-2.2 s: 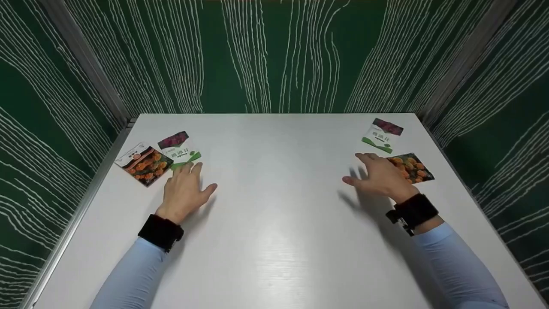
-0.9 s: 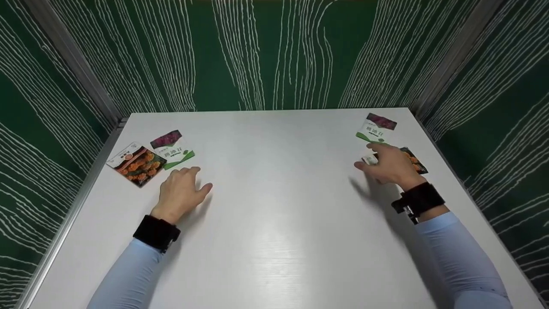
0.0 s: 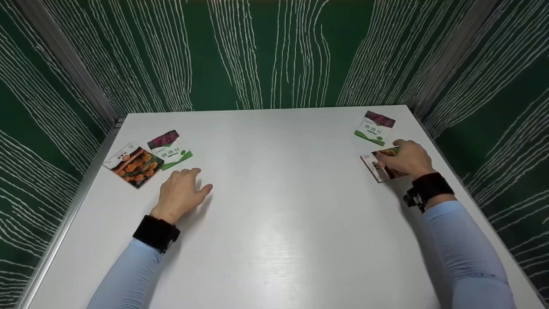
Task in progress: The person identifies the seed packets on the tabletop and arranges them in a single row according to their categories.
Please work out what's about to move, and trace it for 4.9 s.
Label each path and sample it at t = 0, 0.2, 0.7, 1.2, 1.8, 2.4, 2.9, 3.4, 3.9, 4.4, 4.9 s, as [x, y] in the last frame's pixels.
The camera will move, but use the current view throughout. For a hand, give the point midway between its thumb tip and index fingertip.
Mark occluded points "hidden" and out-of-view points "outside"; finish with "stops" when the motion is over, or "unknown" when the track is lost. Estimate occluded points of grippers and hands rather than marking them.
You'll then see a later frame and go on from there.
orange marigold seed packet: [389, 163] [389, 163] [390, 162] [389, 163] [389, 162] [383, 159] [379, 156] [368, 155] [352, 157] [330, 158] [310, 167]
left hand: [216, 177] [217, 176] [219, 173] [221, 173] [222, 172] [224, 172] [224, 171] [228, 169] [232, 167] [241, 166] [257, 168]
right hand: [396, 148] [402, 150] [407, 154] [408, 159] [413, 152] [411, 147] [403, 143] [392, 138] [372, 140] [351, 142] [329, 149]

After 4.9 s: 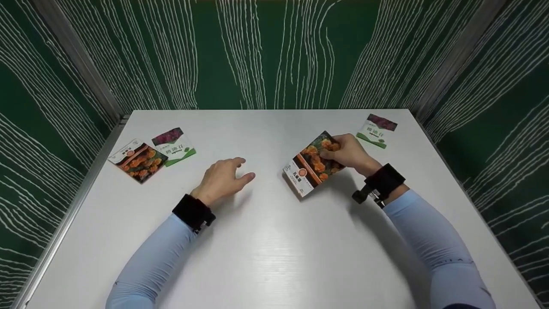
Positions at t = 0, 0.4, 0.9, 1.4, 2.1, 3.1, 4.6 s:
orange marigold seed packet: [314, 164] [303, 167] [287, 176] [278, 180] [267, 175] [241, 165] [226, 177]
left hand: [260, 167] [270, 168] [277, 168] [278, 170] [266, 170] [240, 162] [223, 178]
right hand: [331, 150] [318, 153] [301, 161] [290, 165] [282, 158] [267, 169] [252, 178]

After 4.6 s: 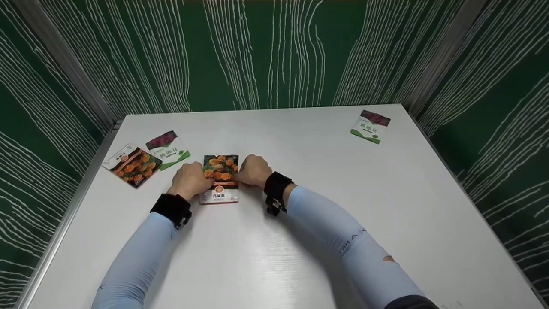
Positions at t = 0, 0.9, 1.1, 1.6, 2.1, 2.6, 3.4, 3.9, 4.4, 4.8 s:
left hand: [218, 179] [216, 177] [214, 177] [208, 164] [196, 157] [180, 150] [150, 149] [145, 157] [141, 156] [130, 152]
right hand: [247, 178] [247, 175] [249, 170] [252, 164] [255, 164] [254, 162] [259, 161] [262, 162] stops

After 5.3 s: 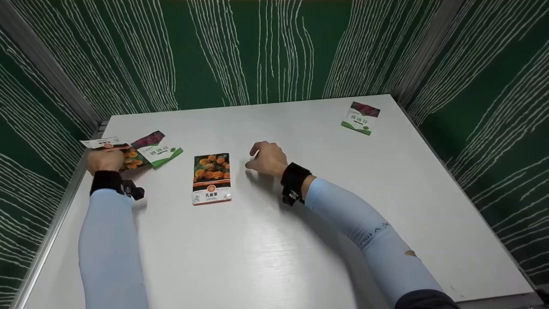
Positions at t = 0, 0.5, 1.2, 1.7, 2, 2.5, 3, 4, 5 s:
orange marigold seed packet: [117, 154] [109, 150] [99, 144] [129, 137] [144, 136] [162, 132] [183, 132] [213, 136] [229, 152]
right hand: [260, 159] [260, 159] [261, 160] [262, 157] [260, 156] [257, 152] [256, 149] [253, 142] [259, 138]

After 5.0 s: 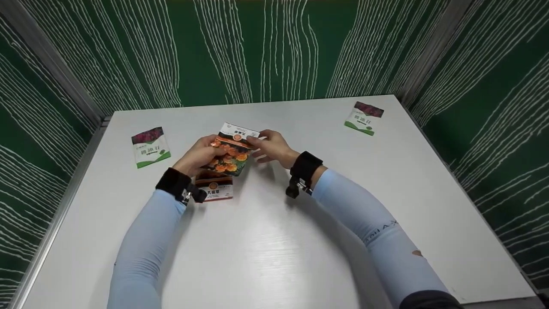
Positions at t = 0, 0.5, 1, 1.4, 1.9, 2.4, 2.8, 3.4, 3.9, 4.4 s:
orange marigold seed packet: [232, 149] [239, 162] [241, 171] [245, 160] [250, 145] [249, 143] [252, 155] [254, 166] [254, 172] [254, 172]
left hand: [240, 144] [248, 154] [252, 165] [243, 152] [238, 145] [245, 147] [246, 149] [250, 155] [247, 162] [248, 162]
right hand: [262, 136] [263, 138] [261, 152] [268, 147] [277, 137] [274, 144] [271, 157] [277, 167] [277, 172] [280, 168]

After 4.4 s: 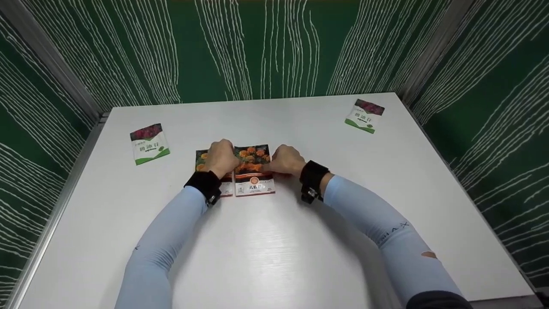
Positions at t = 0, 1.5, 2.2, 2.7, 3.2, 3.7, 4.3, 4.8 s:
left hand: [248, 159] [224, 133] [183, 134] [161, 138] [161, 138] [164, 142] [152, 143] [148, 135]
right hand: [280, 166] [282, 146] stops

